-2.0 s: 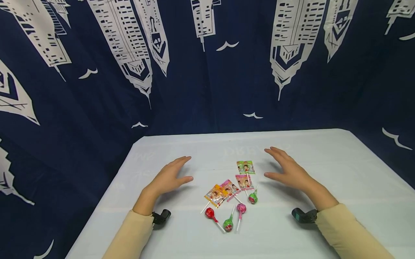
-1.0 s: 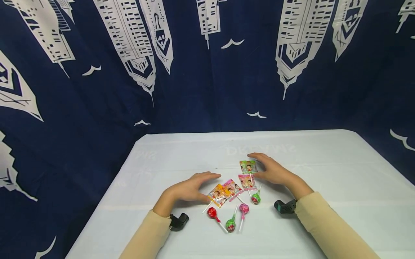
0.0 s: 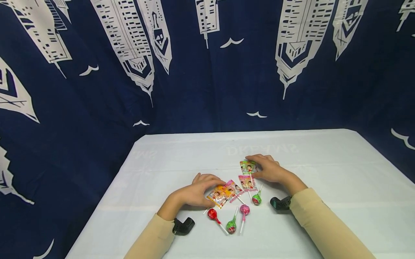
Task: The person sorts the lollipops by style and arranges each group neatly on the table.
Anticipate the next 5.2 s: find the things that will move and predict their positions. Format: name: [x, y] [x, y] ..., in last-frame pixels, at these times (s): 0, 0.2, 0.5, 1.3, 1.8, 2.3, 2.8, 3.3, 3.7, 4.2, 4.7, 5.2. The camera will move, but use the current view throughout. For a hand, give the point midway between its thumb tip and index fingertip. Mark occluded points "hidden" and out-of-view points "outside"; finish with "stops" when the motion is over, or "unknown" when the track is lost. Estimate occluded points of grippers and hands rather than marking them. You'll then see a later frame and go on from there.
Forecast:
flat lollipop in orange wrapper: [220, 196] [220, 195] [219, 195] [216, 192] [211, 186] [202, 167] [198, 161] [199, 161] [198, 162] [197, 163] [202, 162] [202, 162]
left hand: [224, 195] [224, 195] [224, 196] [221, 193] [217, 186] [208, 167] [204, 160] stops

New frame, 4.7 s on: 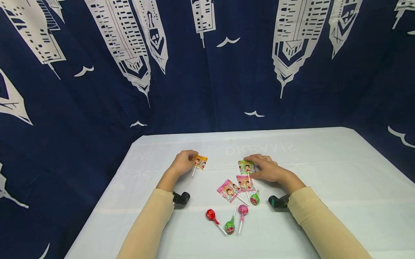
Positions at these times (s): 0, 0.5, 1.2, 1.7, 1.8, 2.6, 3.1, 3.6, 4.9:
flat lollipop in green wrapper: [246, 167] [246, 167] [246, 167] [246, 167] [246, 167] [244, 161] [226, 158] [219, 159] [215, 161]
right hand: [251, 167] [251, 167] [250, 167] [250, 167] [250, 167] [247, 162] [230, 160] [223, 160] [220, 161]

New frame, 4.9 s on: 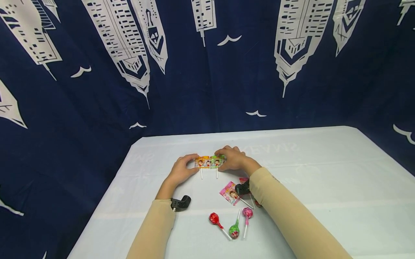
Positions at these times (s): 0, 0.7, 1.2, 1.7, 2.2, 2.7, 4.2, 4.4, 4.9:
flat lollipop in pink wrapper: [231, 193] [231, 193] [231, 193] [231, 193] [231, 193] [232, 192] [230, 176] [231, 171] [232, 162]
right hand: [221, 162] [224, 161] [233, 169] [238, 185] [239, 191] [238, 193] [236, 177] [236, 170] [237, 162]

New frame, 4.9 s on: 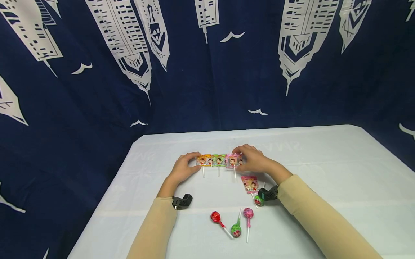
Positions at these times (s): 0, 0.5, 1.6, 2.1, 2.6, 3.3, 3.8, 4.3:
right hand: [240, 161] [240, 160] [240, 161] [243, 165] [252, 177] [254, 185] stops

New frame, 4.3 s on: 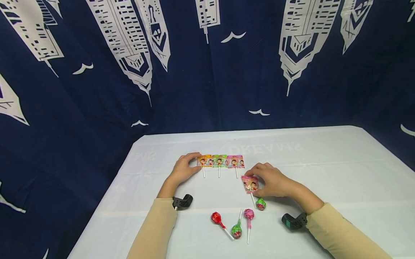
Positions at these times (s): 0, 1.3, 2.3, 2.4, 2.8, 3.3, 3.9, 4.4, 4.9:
flat lollipop in pink wrapper: [251, 183] [253, 166] [251, 161] stops
right hand: [254, 185] [257, 168] [255, 162] [254, 162] [254, 162] [253, 162] [255, 162] [256, 162] [254, 171]

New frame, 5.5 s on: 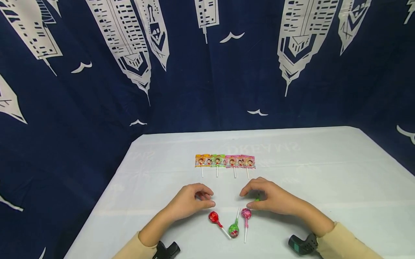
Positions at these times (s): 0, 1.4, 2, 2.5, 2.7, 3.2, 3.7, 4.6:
red round lollipop: [214, 217] [214, 215] [209, 202] [199, 185] [197, 180] stops
left hand: [218, 199] [221, 216] [215, 203] [205, 186] [203, 182] stops
right hand: [248, 201] [250, 212] stops

